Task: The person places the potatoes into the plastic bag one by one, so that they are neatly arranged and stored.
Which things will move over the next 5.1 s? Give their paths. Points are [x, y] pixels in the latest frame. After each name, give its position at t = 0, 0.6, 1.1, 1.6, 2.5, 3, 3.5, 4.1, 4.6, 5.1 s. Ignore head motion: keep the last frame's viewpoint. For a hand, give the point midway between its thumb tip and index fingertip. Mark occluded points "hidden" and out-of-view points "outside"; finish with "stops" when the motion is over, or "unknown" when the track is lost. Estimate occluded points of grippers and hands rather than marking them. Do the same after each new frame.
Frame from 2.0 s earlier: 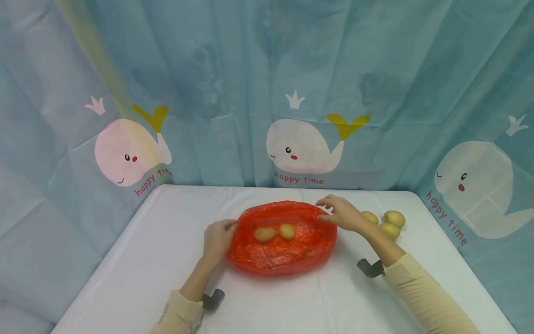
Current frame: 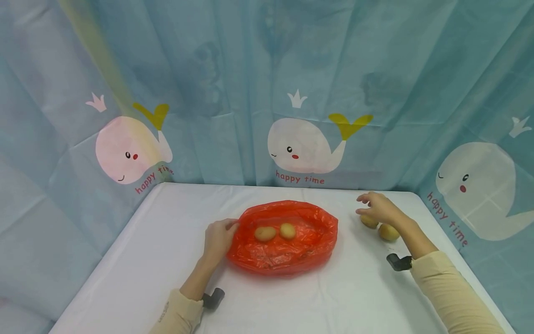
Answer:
right hand: [352, 208] [358, 213] [361, 214] [361, 218] [360, 217] [360, 218] [361, 218] [362, 218] [360, 216] [357, 215]

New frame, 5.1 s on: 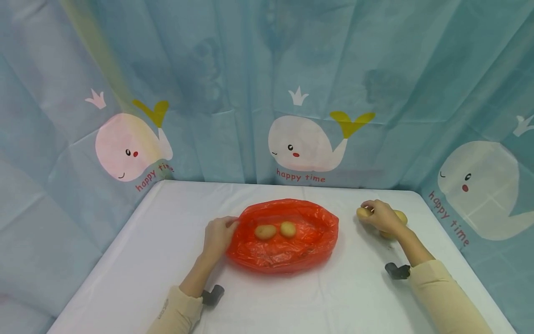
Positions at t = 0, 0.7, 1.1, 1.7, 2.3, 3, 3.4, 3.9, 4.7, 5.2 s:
yellow potato: [365, 213] [360, 211] [355, 208] [346, 205] [337, 205] [328, 206] [319, 207] [309, 214] [303, 223] [302, 227]
right hand: [358, 214] [353, 211] [348, 208] [340, 206] [331, 206] [321, 208] [312, 209] [301, 217] [296, 227] [294, 230]

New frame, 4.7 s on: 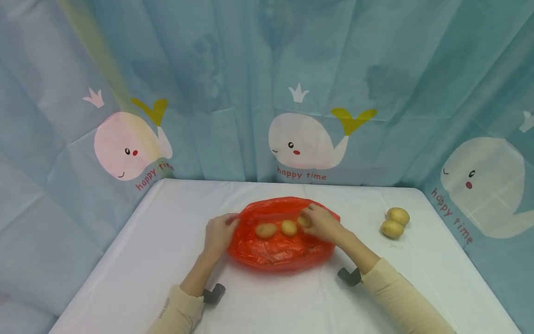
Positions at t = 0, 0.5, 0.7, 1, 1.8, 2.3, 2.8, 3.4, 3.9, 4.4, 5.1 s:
right hand: [297, 225] [295, 229] [294, 231] [294, 231] [304, 218] [336, 206] [358, 201] [371, 207] [378, 215] [381, 219] [385, 226]

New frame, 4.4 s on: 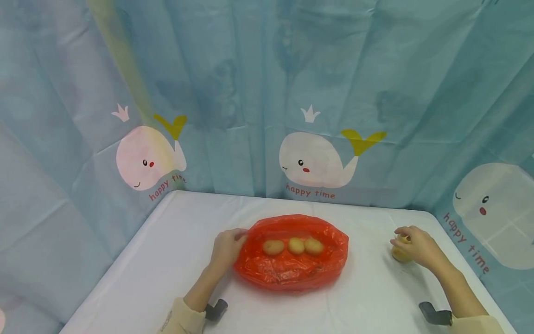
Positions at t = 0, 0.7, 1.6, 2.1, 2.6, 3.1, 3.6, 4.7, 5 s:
right hand: [391, 240] [396, 246] [397, 252] stops

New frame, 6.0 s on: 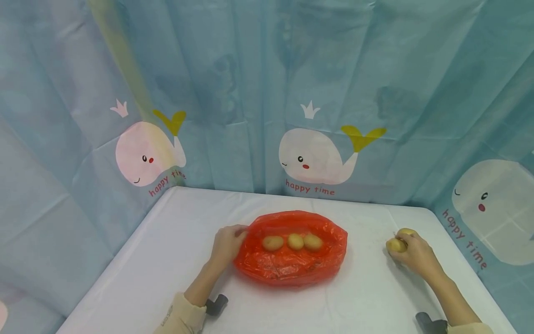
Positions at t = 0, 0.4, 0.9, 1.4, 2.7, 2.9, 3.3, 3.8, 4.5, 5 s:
yellow potato: [396, 245] [395, 244] [392, 240] [387, 237] [375, 231] [372, 230] [366, 227] [359, 225] [344, 222] [336, 221]
right hand: [393, 246] [391, 246] [387, 243] [383, 239] [369, 234] [366, 232] [361, 228] [354, 225] [339, 223] [330, 222]

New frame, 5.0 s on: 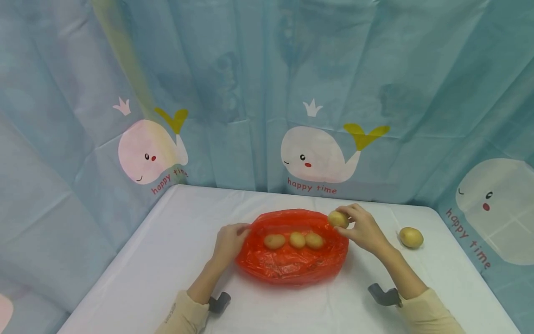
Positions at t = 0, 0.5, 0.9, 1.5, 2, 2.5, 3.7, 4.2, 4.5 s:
yellow potato: [338, 220] [327, 220] [316, 223] [305, 225] [291, 231] [281, 238] [270, 256] stops
right hand: [332, 221] [319, 223] [308, 225] [297, 227] [281, 235] [271, 241] [258, 259] stops

